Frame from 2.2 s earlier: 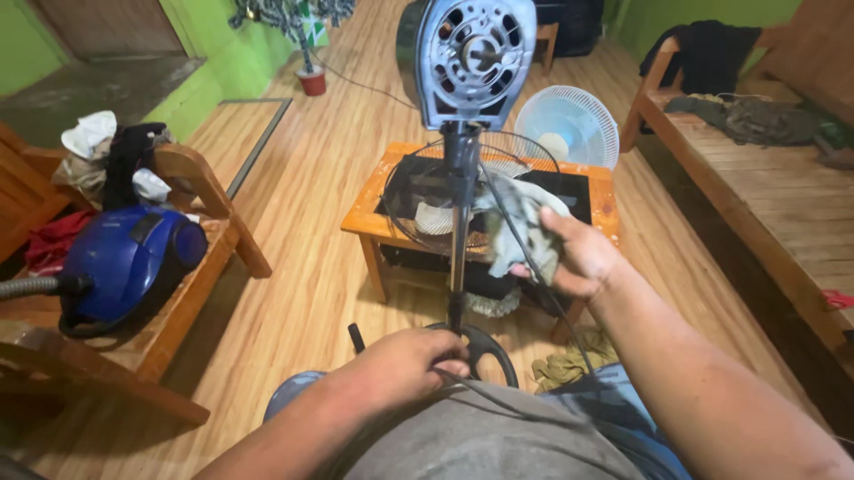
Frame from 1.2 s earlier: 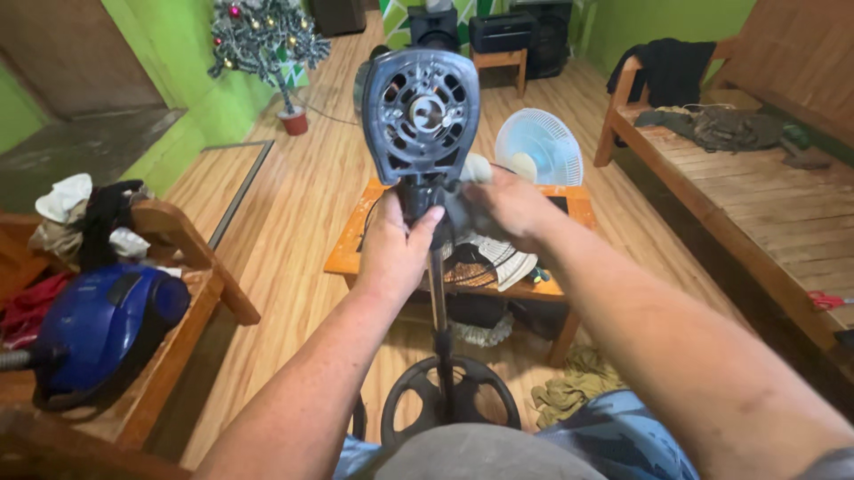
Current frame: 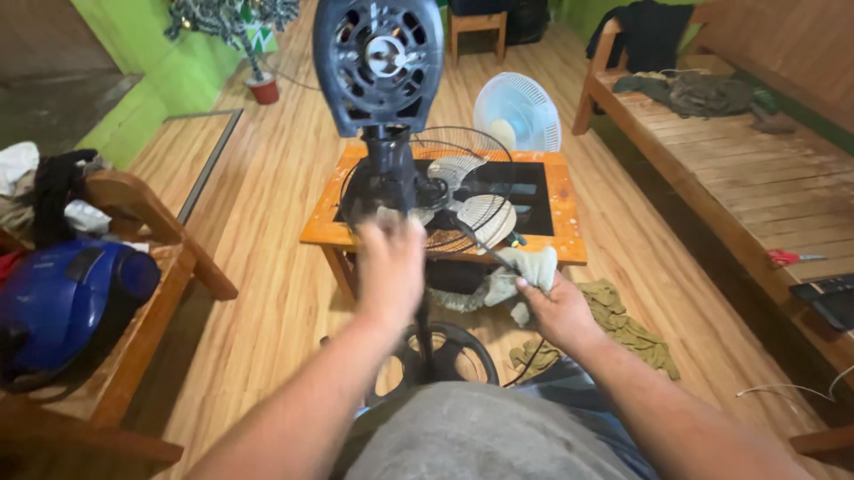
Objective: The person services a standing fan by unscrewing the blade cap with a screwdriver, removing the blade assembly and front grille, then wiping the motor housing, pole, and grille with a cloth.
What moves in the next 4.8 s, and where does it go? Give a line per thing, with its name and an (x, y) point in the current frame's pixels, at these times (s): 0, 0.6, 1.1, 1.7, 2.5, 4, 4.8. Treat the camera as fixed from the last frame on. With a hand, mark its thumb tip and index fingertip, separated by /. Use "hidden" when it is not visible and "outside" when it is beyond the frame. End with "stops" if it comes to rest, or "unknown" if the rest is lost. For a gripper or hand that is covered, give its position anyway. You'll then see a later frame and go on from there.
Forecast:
grey-green wiping cloth: (518, 277) (539, 301) (518, 260) (480, 293) (510, 284) (578, 295) (502, 302)
black fan power cord: (480, 245) (457, 281) (468, 288) (436, 303) (418, 305) (315, 247) (469, 329)
left hand: (415, 219)/(400, 223) (371, 241)/(403, 243) (392, 291)/(325, 239) (434, 308)/(432, 301) (374, 309)/(373, 252) (147, 278)/(160, 279) (460, 337)/(463, 327)
right hand: (512, 279)/(507, 272) (553, 314)/(539, 288) (532, 285)/(521, 264) (510, 311)/(487, 291) (540, 311)/(512, 290) (606, 293)/(563, 285) (513, 316)/(499, 306)

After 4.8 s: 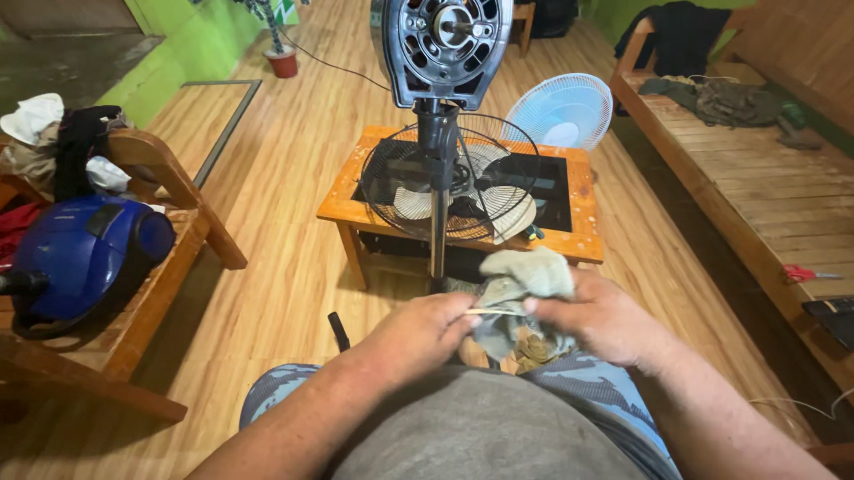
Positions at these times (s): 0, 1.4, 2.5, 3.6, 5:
grey-green wiping cloth: (520, 291) (522, 353) (570, 123) (485, 168) (444, 271)
black standing fan: (438, 140) (438, 140) (448, 150) (438, 158) (440, 162)
black fan power cord: (491, 312) (497, 292) (494, 321) stops
left hand: (478, 321)/(480, 312) (501, 322)/(502, 283) (451, 104)/(379, 67) (435, 123)/(435, 104) (426, 132)/(455, 144)
right hand: (530, 305)/(516, 294) (530, 331)/(510, 337) (584, 120)/(556, 97) (465, 167)/(457, 179) (416, 287)/(422, 284)

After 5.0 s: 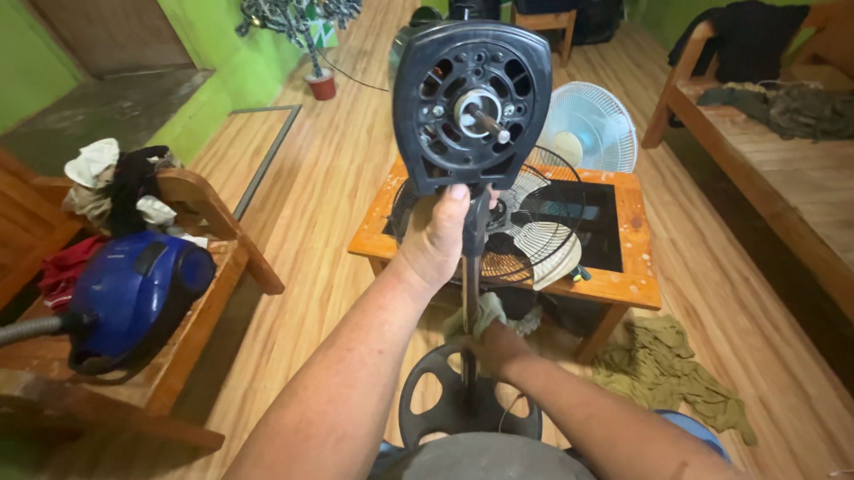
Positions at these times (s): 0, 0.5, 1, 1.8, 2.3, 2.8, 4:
grey-green wiping cloth: (478, 317) (599, 222) (537, 38) (638, 177) (609, 104) (563, 159) (482, 314)
black standing fan: (471, 220) (483, 200) (487, 203) (474, 227) (481, 230) (493, 222) (494, 207)
left hand: (455, 186)/(488, 192) (470, 174)/(495, 178) (483, 182)/(488, 165) (444, 187)/(503, 170) (448, 176)/(500, 154) (484, 189)/(495, 156) (455, 275)/(487, 267)
right hand: (447, 336)/(455, 331) (592, 222)/(607, 193) (546, 35)/(514, 54) (724, 120)/(646, 123) (623, 130)/(602, 88) (597, 105)/(554, 105) (489, 324)/(487, 296)

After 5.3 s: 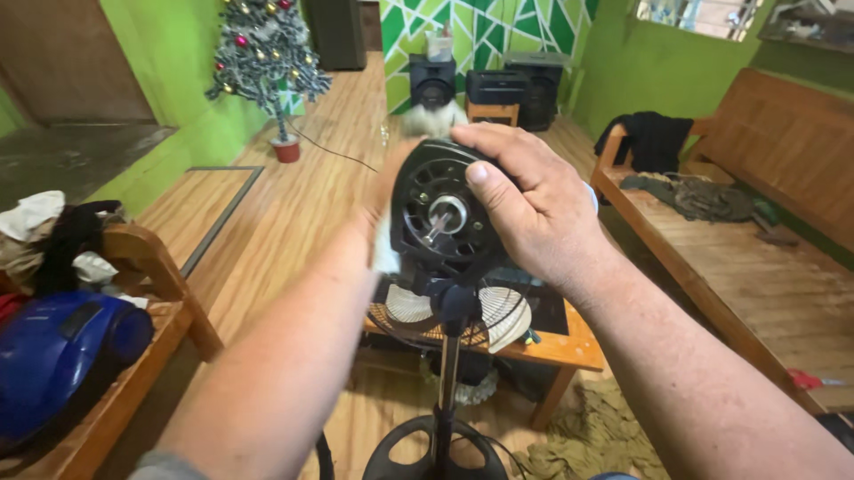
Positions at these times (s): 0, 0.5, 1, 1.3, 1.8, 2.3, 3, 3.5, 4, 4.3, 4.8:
grey-green wiping cloth: (420, 140) (421, 162) (435, 203) (480, 290) (484, 417) (531, 436) (505, 314) (508, 314) (506, 316) (503, 299) (505, 418)
left hand: (448, 145)/(477, 158) (431, 141)/(462, 151) (445, 244)/(425, 194) (470, 327)/(475, 267) (480, 410)/(468, 377) (421, 302)/(404, 269) (428, 220)/(405, 171) (408, 180)/(411, 154) (414, 186)/(419, 155) (422, 181)/(421, 148) (467, 300)/(474, 264)
right hand: (477, 171)/(466, 136) (500, 152)/(477, 129) (500, 142)/(476, 125) (498, 137)/(478, 118) (498, 392)/(497, 340) (547, 369)/(528, 369) (503, 239)/(540, 169) (507, 233)/(532, 158) (516, 233)/(534, 165) (516, 220)/(540, 150) (527, 349)/(518, 330)

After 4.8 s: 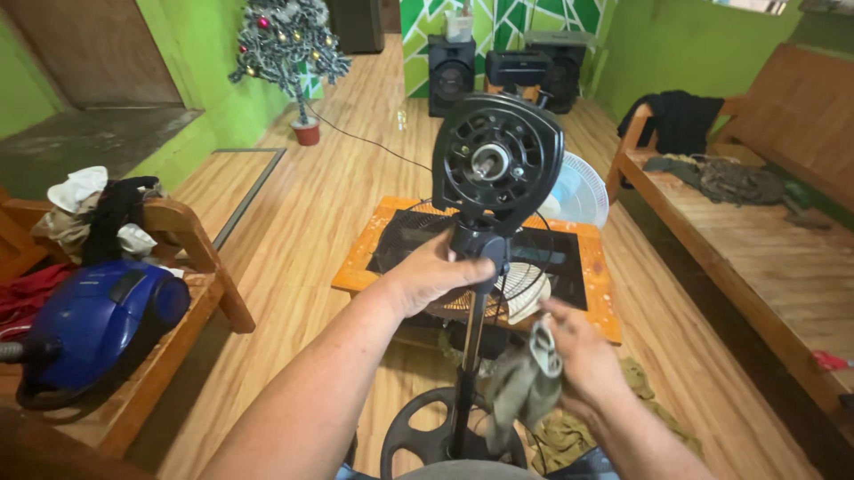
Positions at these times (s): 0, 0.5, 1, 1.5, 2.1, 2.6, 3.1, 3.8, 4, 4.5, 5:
grey-green wiping cloth: (523, 380) (554, 441) (553, 429) (589, 318) (572, 290) stops
black standing fan: (483, 253) (476, 254) (461, 248) (457, 257) (455, 254) (452, 253) (455, 252) (461, 252) (459, 250) (461, 249) (469, 244)
black wire fan grille with open hub: (474, 260) (474, 260) (474, 260) (474, 260) (474, 260) (474, 260) (474, 250) (472, 251) (477, 249) (559, 229) (657, 302)
left hand: (489, 266)/(496, 234) (502, 247)/(500, 248) (482, 242)/(475, 238) (470, 265)/(469, 248) (466, 268)/(464, 247) (464, 268)/(459, 243) (465, 268)/(461, 246) (473, 272)/(468, 253) (472, 270)/(470, 252) (475, 258)/(461, 236) (425, 335)/(402, 300)
right hand: (545, 319)/(536, 302) (567, 391)/(554, 389) (570, 372)/(561, 369) (600, 280)/(588, 273) (553, 367)/(566, 354) (521, 398)/(520, 382) (491, 291)/(483, 294) (488, 283)/(476, 292) (497, 285)/(488, 288) (584, 309)/(575, 311) (629, 401)/(618, 398)

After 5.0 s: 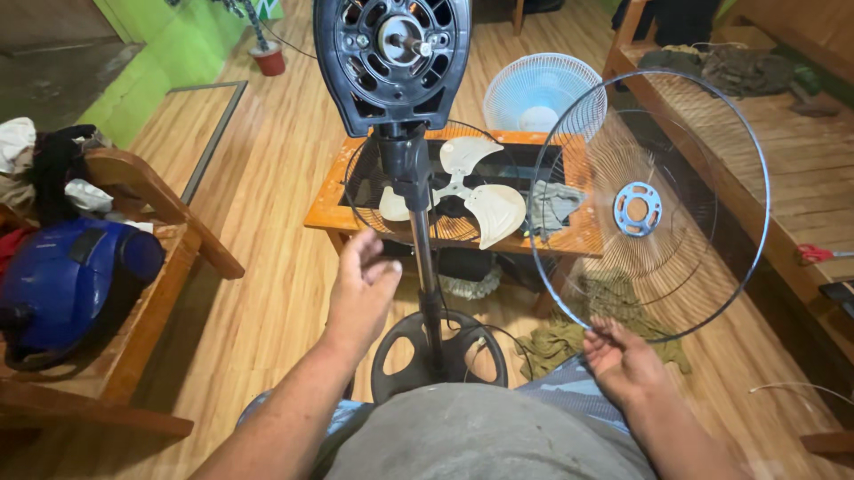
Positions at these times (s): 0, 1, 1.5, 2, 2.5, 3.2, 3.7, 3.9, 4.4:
grey-green wiping cloth: (554, 207) (554, 207) (554, 207) (562, 212) (736, 264) (515, 279) (625, 251) (561, 314) (664, 260)
black wire fan grille with open hub: (640, 209) (578, 205) (555, 168) (534, 173) (572, 159) (558, 230) (579, 221) (569, 212) (583, 218)
left hand: (397, 265)/(372, 232) (479, 286)/(490, 252) (462, 282)/(463, 247) (453, 277)/(459, 247) (471, 299)/(491, 271) (495, 323)/(501, 254) (499, 327)/(481, 259) (487, 324)/(479, 245) (476, 338)/(472, 259)
right hand: (608, 310)/(598, 308) (572, 326)/(560, 306) (565, 254)/(572, 235) (542, 242)/(549, 220) (794, 252)/(753, 242) (530, 349)/(486, 314) (620, 294)/(618, 245) (562, 386)/(542, 364) (665, 290)/(708, 254)

